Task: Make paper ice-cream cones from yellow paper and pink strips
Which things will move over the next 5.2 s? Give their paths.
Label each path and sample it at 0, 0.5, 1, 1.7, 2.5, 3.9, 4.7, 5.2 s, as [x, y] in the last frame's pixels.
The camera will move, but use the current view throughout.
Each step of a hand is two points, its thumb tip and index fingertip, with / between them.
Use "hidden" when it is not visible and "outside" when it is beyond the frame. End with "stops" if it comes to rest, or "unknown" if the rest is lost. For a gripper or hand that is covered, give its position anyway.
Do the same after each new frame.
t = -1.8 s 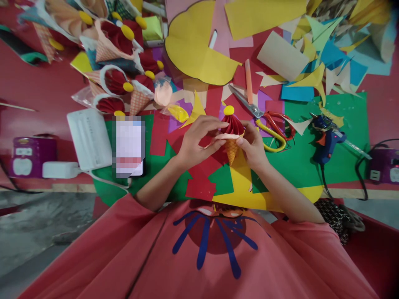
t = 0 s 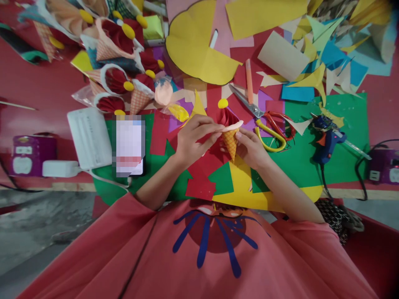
left hand: [220, 132]/[224, 128] [228, 138]/[221, 124] [220, 128]/[219, 123] [218, 127]/[217, 124] [219, 132]/[216, 123] [220, 139]/[218, 132] [222, 134]/[222, 131] [221, 138]/[226, 126]
right hand: [233, 134]/[226, 130] [238, 129]/[234, 125] [237, 129]/[232, 126] [231, 135]/[226, 128] [232, 129]/[225, 133] [234, 124]/[220, 136] [229, 130]/[220, 141] [231, 131]/[223, 138]

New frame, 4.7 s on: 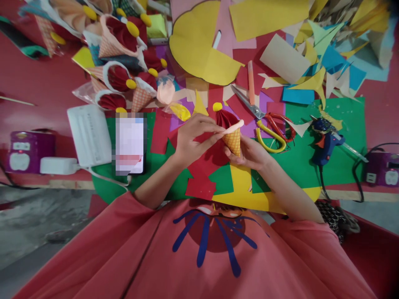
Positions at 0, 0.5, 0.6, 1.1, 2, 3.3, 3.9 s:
right hand: [231, 130]/[222, 141] [232, 131]/[224, 138] [232, 131]/[224, 139] [231, 127]/[222, 140] [235, 134]/[226, 134] [234, 134]/[228, 134] [231, 137]/[229, 130]

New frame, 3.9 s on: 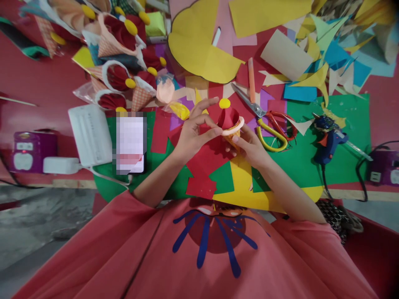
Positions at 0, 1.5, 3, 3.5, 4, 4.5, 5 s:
pale pink clay strip: [234, 130] [234, 133] [235, 132] [236, 129] [241, 126] stops
left hand: [221, 129]/[217, 133] [227, 137]/[224, 137] [224, 134]/[220, 126] [227, 136]/[225, 130] [229, 146]/[235, 127] [230, 149]/[236, 129] [228, 147]/[239, 123]
right hand: [231, 136]/[229, 129] [229, 141]/[227, 129] [228, 137]/[231, 123] [231, 134]/[231, 129] [230, 135]/[239, 131] [232, 135]/[238, 127] [229, 137]/[238, 125]

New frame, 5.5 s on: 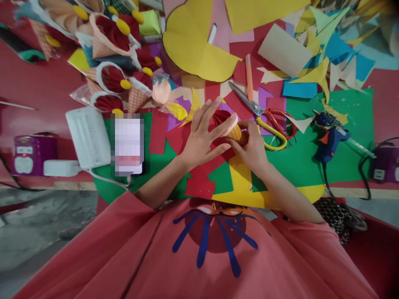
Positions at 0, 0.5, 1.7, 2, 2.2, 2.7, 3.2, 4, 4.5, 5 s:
yellow waffle ice-cream cone with red swirl and yellow ball: [231, 126] [231, 126] [225, 131] [221, 127] [222, 130] [222, 131] [210, 120] [223, 123] [217, 121] [218, 119]
pale pink clay strip: [232, 124] [229, 122] [219, 129] [211, 124] [213, 129] [213, 130] [203, 113] [222, 116] [218, 119] [218, 115]
left hand: [230, 147]/[237, 115] [232, 150]/[233, 110] [228, 146]/[227, 115] [224, 138]/[219, 115] [226, 142]/[222, 116] [227, 146]/[224, 110] [197, 104]/[219, 102] [224, 126]/[229, 131] [230, 134]/[221, 130] [233, 134]/[223, 127]
right hand: [226, 139]/[233, 126] [234, 135]/[236, 122] [238, 136]/[228, 126] [234, 144]/[235, 121] [241, 140]/[237, 126] [241, 142]/[235, 133] [227, 141]/[229, 128] [221, 144]/[230, 143] [232, 147]/[230, 142] [230, 147]/[228, 139]

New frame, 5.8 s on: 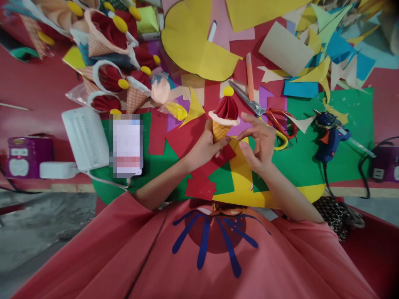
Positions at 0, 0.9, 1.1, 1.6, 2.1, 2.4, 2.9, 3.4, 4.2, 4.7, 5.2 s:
yellow waffle ice-cream cone with red swirl and yellow ball: [223, 123] [221, 123] [221, 122] [222, 126] [222, 126] [222, 126] [228, 134] [229, 136] [229, 133] [220, 125] [219, 122]
pale pink clay strip: [224, 121] [222, 120] [222, 117] [223, 123] [222, 122] [222, 122] [230, 131] [230, 132] [231, 129] [221, 121] [220, 119]
left hand: [233, 137]/[221, 126] [232, 134]/[227, 133] [228, 135]/[225, 130] [228, 140]/[227, 137] [229, 139]/[227, 134] [226, 141]/[227, 137] [227, 149]/[232, 141] [227, 150]/[231, 147] [230, 139]/[235, 143] [236, 133]/[229, 139] [230, 133]/[225, 129]
right hand: [239, 145]/[242, 133] [236, 145]/[237, 132] [235, 144]/[236, 132] [235, 146]/[239, 132] [236, 147]/[239, 132] [239, 145]/[241, 130] [240, 136]/[235, 131] [240, 133]/[237, 138] [247, 128]/[244, 130] [232, 148]/[224, 138] [231, 146]/[223, 138]

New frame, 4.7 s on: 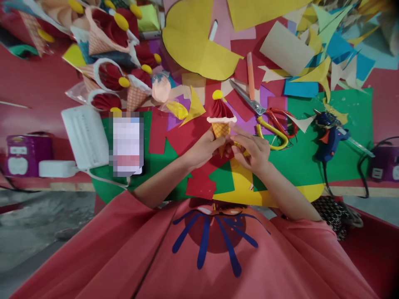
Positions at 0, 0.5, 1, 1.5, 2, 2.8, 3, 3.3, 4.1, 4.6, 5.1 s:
yellow waffle ice-cream cone with red swirl and yellow ball: [221, 124] [219, 121] [221, 123] [220, 122] [220, 122] [218, 121] [218, 122] [221, 122] [223, 130] [227, 135] [229, 136]
pale pink clay strip: [221, 120] [220, 118] [222, 120] [222, 118] [222, 118] [220, 116] [220, 117] [221, 122] [226, 130] [227, 135] [227, 135]
left hand: [237, 132]/[229, 138] [231, 132]/[226, 128] [233, 136]/[225, 128] [232, 131]/[227, 134] [230, 132]/[225, 135] [224, 126]/[224, 133] [226, 118]/[227, 131] [226, 131]/[229, 127] [222, 120]/[223, 116] [225, 135]/[222, 129] [222, 137]/[225, 139]
right hand: [232, 147]/[225, 137] [231, 145]/[223, 137] [231, 142]/[225, 119] [231, 142]/[228, 116] [229, 142]/[226, 116] [226, 145]/[218, 125] [239, 139]/[233, 132] [237, 128]/[234, 124] [227, 133]/[226, 138] [224, 136]/[226, 144] [223, 136]/[225, 144]

